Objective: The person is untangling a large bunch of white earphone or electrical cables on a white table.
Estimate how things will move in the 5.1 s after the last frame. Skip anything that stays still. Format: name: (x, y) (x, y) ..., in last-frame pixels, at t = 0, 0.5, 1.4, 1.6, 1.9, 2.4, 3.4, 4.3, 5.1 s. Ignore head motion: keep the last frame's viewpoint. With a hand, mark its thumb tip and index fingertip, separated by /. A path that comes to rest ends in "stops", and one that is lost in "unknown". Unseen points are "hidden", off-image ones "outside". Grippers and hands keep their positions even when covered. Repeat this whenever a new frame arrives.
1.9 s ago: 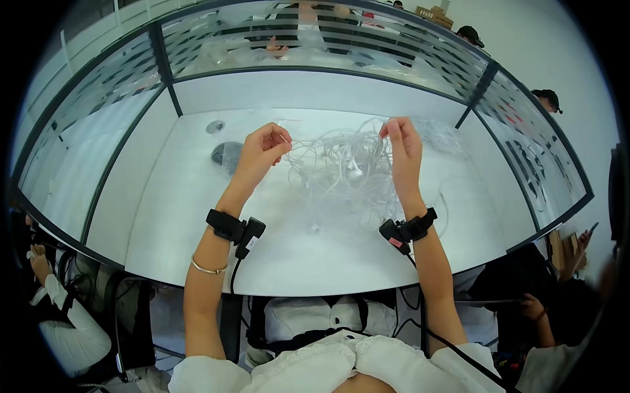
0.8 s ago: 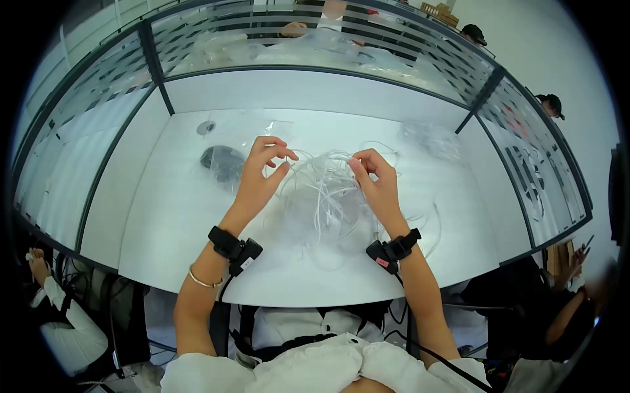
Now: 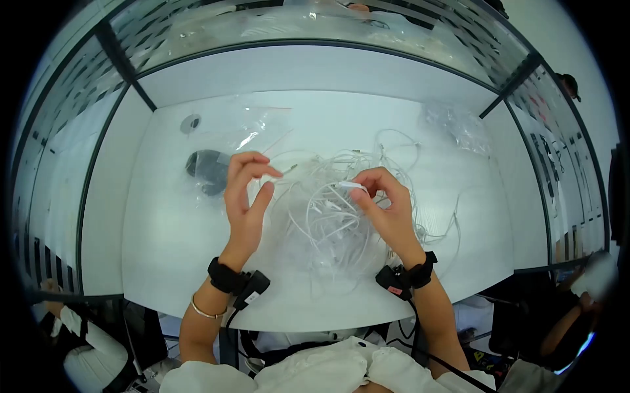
tangled bunch of white cables: (333, 208) (325, 254) (333, 250) (335, 250) (331, 252) (353, 245) (298, 262) (313, 249) (287, 249)
left hand: (270, 186)/(277, 178) (292, 217)/(295, 212) (307, 260)/(294, 246) (295, 241)/(290, 238) (253, 215)/(261, 218) (257, 214)/(262, 225) (136, 123)/(194, 126) (222, 182)/(246, 187) (232, 213)/(234, 193)
right hand: (352, 191)/(357, 186) (336, 227)/(338, 211) (341, 236)/(344, 226) (351, 221)/(352, 218) (393, 201)/(381, 206) (418, 190)/(412, 194) (299, 220)/(300, 178) (370, 225)/(358, 206) (276, 183)/(270, 180)

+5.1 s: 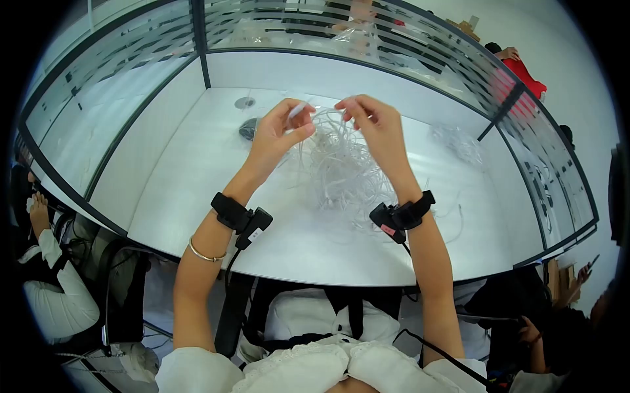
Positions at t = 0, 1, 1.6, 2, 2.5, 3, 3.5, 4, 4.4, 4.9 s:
tangled bunch of white cables: (340, 165) (354, 169) (347, 182) (349, 186) (363, 174) (373, 173) (371, 182) (375, 184) (371, 181) (360, 181)
left hand: (310, 120)/(311, 112) (324, 143)/(312, 110) (322, 139)/(325, 133) (322, 147)/(329, 140) (317, 129)/(314, 136) (351, 97)/(355, 109) (380, 91)/(393, 94) (358, 165)/(363, 152) (348, 162)/(347, 149) (312, 135)/(321, 128)
right hand: (348, 105)/(339, 110) (362, 112)/(352, 123) (346, 158)/(339, 142) (353, 155)/(353, 154) (412, 130)/(408, 128) (411, 135)/(415, 122) (393, 135)/(382, 136) (434, 126)/(418, 124) (455, 127)/(437, 130) (489, 139)/(480, 163)

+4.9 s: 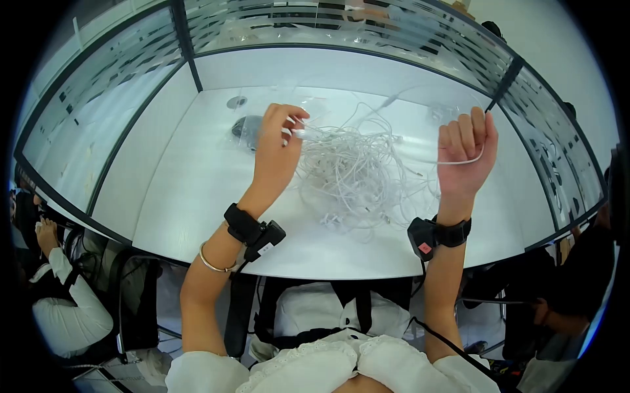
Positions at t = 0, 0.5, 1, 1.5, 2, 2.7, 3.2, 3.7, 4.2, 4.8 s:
tangled bunch of white cables: (349, 169) (352, 166) (360, 167) (371, 172) (360, 162) (335, 177) (333, 180) (350, 170) (347, 183) (348, 178)
left hand: (298, 125)/(306, 118) (268, 107)/(275, 101) (328, 134)/(333, 116) (357, 131)/(358, 104) (327, 71)/(337, 90) (315, 94)/(323, 113) (297, 104)/(307, 118) (279, 100)/(292, 111) (308, 109)/(319, 127) (282, 100)/(296, 112)
right hand: (488, 114)/(480, 141) (499, 122)/(490, 131) (487, 96)/(473, 108) (553, 55)/(505, 10) (475, 34)/(423, 48) (331, 138)/(328, 138) (358, 124)/(345, 130) (424, 96)/(399, 102) (387, 105)/(363, 114) (438, 101)/(417, 97)

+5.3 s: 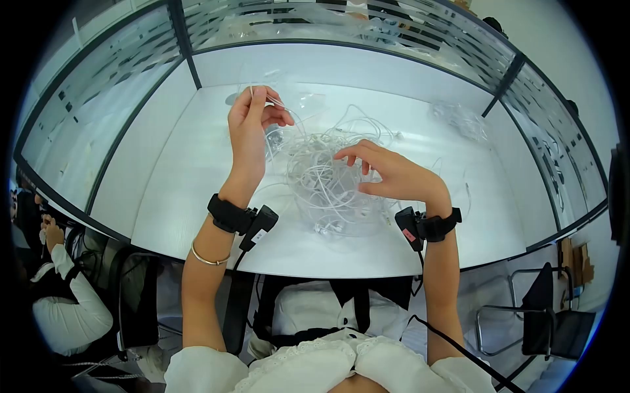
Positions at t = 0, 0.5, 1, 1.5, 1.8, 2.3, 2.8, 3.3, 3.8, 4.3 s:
tangled bunch of white cables: (327, 177) (326, 180) (344, 154) (349, 150) (344, 155) (334, 159) (340, 146) (350, 169) (345, 180) (347, 180)
left hand: (259, 86)/(274, 99) (261, 84)/(278, 100) (316, 116)/(328, 107) (330, 135)/(331, 116) (323, 130)/(329, 116) (305, 115)/(317, 116) (312, 110)/(325, 110) (338, 154)/(338, 122) (333, 156)/(331, 146) (332, 149)/(332, 138)
right hand: (361, 189)/(340, 159) (306, 148)/(307, 152) (355, 76)/(343, 93) (390, 51)/(365, 62) (410, 48)/(383, 57) (337, 105)/(330, 120) (388, 53)/(368, 64) (345, 97)/(343, 119) (354, 145)/(342, 143) (384, 116)/(369, 122)

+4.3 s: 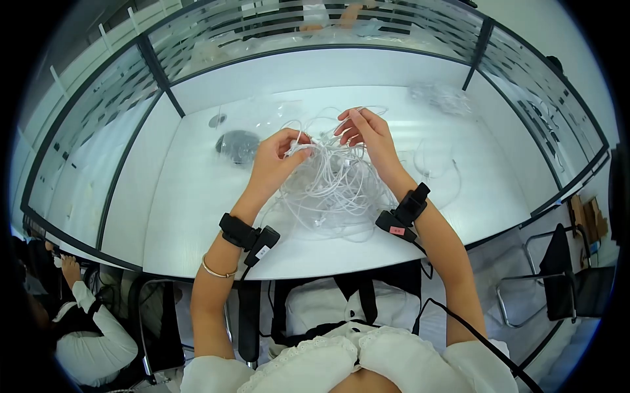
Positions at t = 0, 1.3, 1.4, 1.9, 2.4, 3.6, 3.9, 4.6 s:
tangled bunch of white cables: (330, 179) (346, 170) (341, 172) (342, 172) (341, 174) stops
clear plastic bag: (246, 143) (246, 143) (246, 143) (251, 144) (216, 92) (256, 142) stops
left hand: (309, 153)/(308, 142) (333, 132)/(335, 126) (313, 127)/(319, 126) (238, 137)/(228, 129) (221, 115)/(228, 109) (280, 150)/(286, 144) (275, 141)/(281, 130) (315, 179)/(311, 155)
right hand: (353, 111)/(341, 120) (369, 101)/(355, 112) (366, 103)/(354, 113) (356, 112)/(349, 123) (354, 116)/(347, 129) (364, 112)/(368, 136) (352, 148)/(350, 148) (363, 137)/(360, 134)

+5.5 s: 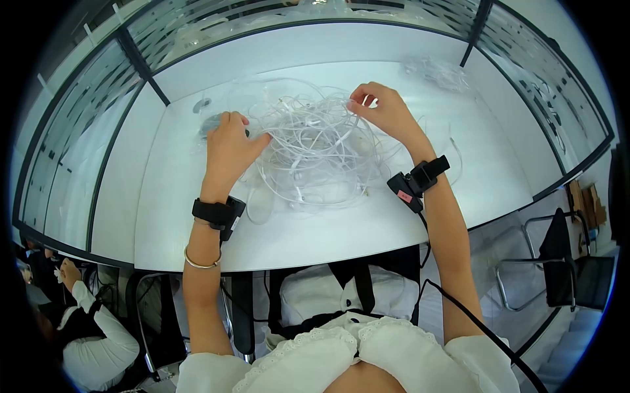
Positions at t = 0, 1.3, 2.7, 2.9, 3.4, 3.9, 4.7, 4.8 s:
tangled bunch of white cables: (315, 145) (308, 150) (288, 141) (288, 144) (294, 154) (303, 152) (301, 93) (293, 83)
left hand: (266, 138)/(245, 125) (262, 97)/(271, 93) (241, 100)/(247, 109) (250, 98)/(260, 110) (275, 119)/(269, 115) (287, 124)/(281, 120) outside outside
right hand: (349, 108)/(355, 105) (339, 85)/(333, 88) (329, 114)/(330, 111) (326, 98)/(324, 88) (301, 106)/(301, 100) (316, 92)/(313, 96) outside/(352, 27) outside/(356, 27)

